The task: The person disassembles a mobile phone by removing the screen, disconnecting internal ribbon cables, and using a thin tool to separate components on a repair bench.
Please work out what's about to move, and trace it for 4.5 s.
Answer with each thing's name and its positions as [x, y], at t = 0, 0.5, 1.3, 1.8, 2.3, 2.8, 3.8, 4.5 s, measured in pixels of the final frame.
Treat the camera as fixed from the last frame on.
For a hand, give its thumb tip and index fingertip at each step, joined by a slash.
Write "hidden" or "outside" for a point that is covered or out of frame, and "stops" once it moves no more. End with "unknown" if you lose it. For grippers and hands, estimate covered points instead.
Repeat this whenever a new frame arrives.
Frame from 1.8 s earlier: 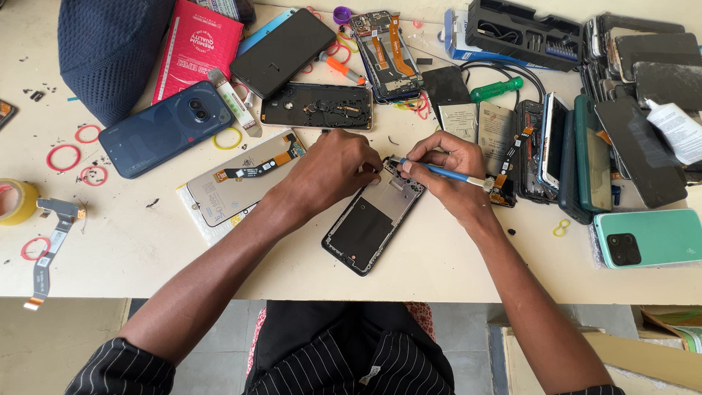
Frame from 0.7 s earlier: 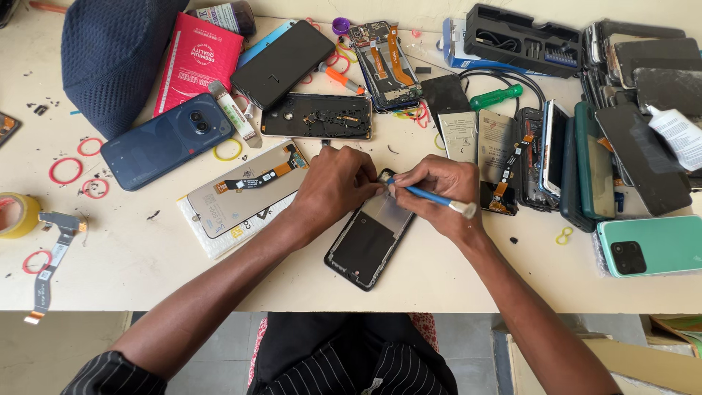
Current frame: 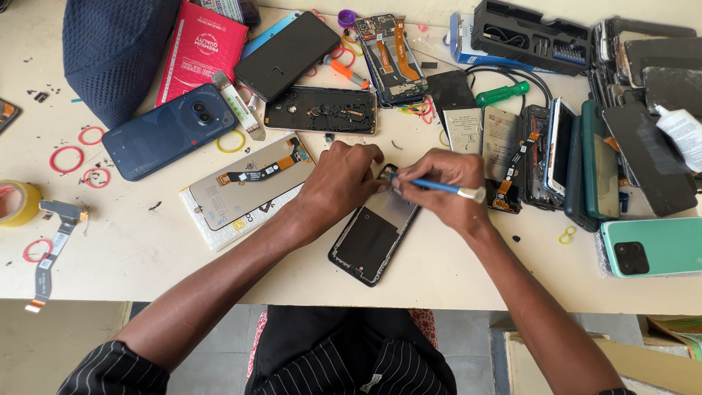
left hand: [382, 187]/[380, 167] [382, 188]/[380, 171] [380, 187]/[377, 169] [385, 184]/[374, 174] [377, 171]/[372, 173] [383, 156]/[375, 164] [380, 189]/[373, 166] [379, 192]/[371, 169]
right hand: [399, 186]/[405, 181] [400, 180]/[406, 177] [396, 182]/[401, 177] [413, 159]/[420, 157] [408, 162]/[414, 159] [409, 163]/[413, 160] [402, 172]/[408, 168] [400, 174]/[406, 170]

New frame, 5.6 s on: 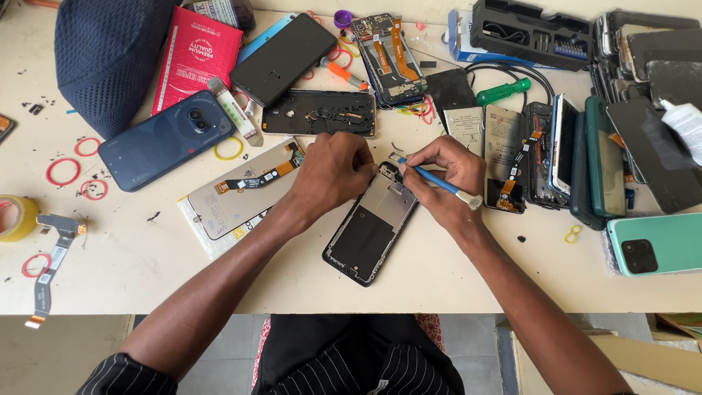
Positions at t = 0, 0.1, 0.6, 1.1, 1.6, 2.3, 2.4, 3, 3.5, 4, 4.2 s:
blue-handled scraper tool: [437, 181] [435, 183] [438, 182] [431, 191] [428, 189] [432, 183] [428, 189] [427, 181] [421, 179] [434, 182] [444, 164]
left hand: [370, 168]/[362, 172] [366, 158]/[359, 163] [377, 177]/[365, 164] [375, 192]/[368, 175] [375, 193]/[371, 170] [375, 191]/[383, 159] [377, 191]/[384, 160] [373, 193]/[382, 157] [369, 195]/[380, 157] [371, 196]/[377, 158] [373, 195]/[372, 161]
right hand: [404, 164]/[412, 161] [404, 166]/[411, 163] [403, 168]/[410, 163] [393, 187]/[399, 181] [391, 193]/[396, 185] [391, 184]/[398, 180] [392, 183]/[399, 179] [388, 183]/[393, 178] [390, 176]/[396, 172] [395, 164]/[404, 164] [412, 149]/[419, 147]

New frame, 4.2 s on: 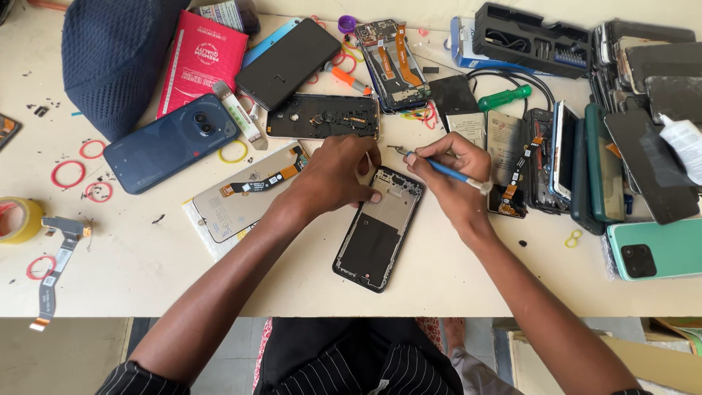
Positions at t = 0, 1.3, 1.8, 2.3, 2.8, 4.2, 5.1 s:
blue-handled scraper tool: [446, 170] [424, 191] [428, 185] [432, 183] [429, 182] stops
left hand: [377, 200]/[375, 166] [381, 173]/[381, 163] [383, 159]/[375, 159] [389, 171]/[385, 170] [380, 168]/[380, 165] [372, 163]/[377, 159] [374, 165]/[386, 140]
right hand: [415, 155]/[422, 153] [404, 174]/[407, 170] [405, 169]/[406, 166] [403, 168]/[409, 166] [403, 165]/[409, 164] [402, 166]/[407, 165] [400, 170]/[406, 166]

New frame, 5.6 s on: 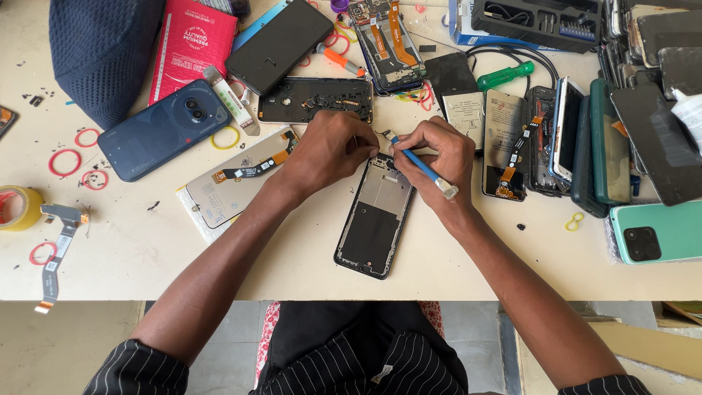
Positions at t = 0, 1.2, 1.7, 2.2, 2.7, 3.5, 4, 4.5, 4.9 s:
opened black and silver phone chassis: [375, 216] [377, 216] [377, 217] [380, 218] [410, 212] [411, 219] [412, 216] [412, 216] [406, 215]
blue-handled scraper tool: [422, 166] [421, 165] [419, 165] [428, 159] [433, 162] [467, 136] [463, 148] [462, 146] [429, 182]
left hand: [374, 150]/[375, 144] [374, 148]/[371, 150] [378, 157]/[370, 155] [377, 154]/[371, 156] [361, 172]/[349, 166] [362, 215]/[395, 156] [391, 148]/[390, 148] [364, 142]/[393, 105] [349, 211]/[393, 147]
right hand: [395, 148]/[402, 148] [396, 148]/[402, 146] [397, 152]/[401, 146] [396, 146]/[404, 142] [402, 141]/[405, 137] [428, 129]/[430, 125] [436, 141]/[432, 145] [433, 140]/[431, 141] [389, 186]/[390, 179]

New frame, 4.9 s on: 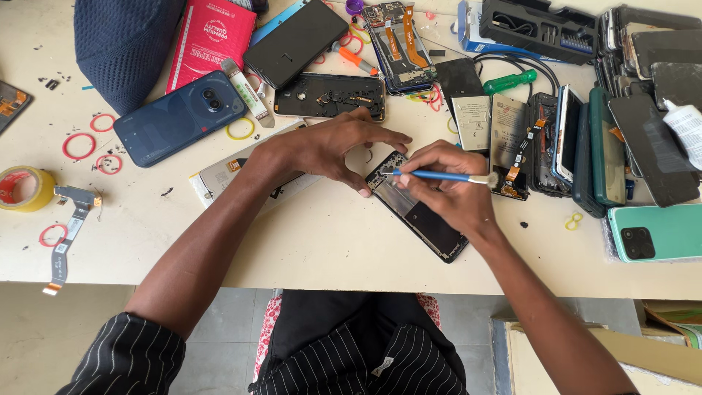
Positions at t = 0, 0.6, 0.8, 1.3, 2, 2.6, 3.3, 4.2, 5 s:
opened black and silver phone chassis: [418, 206] [419, 204] [423, 203] [422, 204] [425, 194] [421, 200] stops
blue-handled scraper tool: [442, 176] [428, 195] [428, 195] [437, 180] [418, 204] [434, 179] [420, 200] [435, 174] [442, 167]
right hand: [403, 178]/[404, 171] [396, 189]/[398, 184] [397, 191]/[400, 184] [396, 183]/[400, 179] [394, 185]/[397, 179] [395, 181]/[399, 176] [393, 183]/[397, 180] [397, 178]/[400, 176] [400, 175]/[400, 172]

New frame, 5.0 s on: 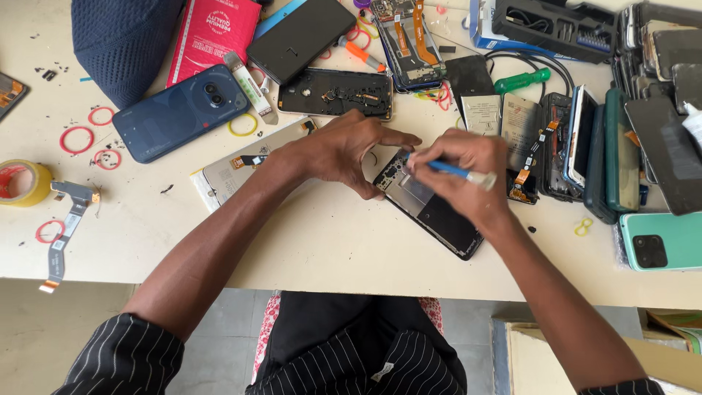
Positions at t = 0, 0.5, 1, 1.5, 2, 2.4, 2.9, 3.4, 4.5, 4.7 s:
blue-handled scraper tool: [451, 169] [449, 173] [442, 180] [433, 191] [424, 208] [456, 166] [457, 165] [456, 168] [435, 195] [439, 191]
right hand: [407, 176]/[407, 173] [400, 179]/[406, 177] [398, 183]/[403, 180] [396, 187]/[400, 185] [396, 192]/[402, 187] [411, 167]/[413, 166] [410, 168]/[415, 169] [409, 174]/[411, 169] [405, 181]/[408, 175] [404, 172]/[408, 170]

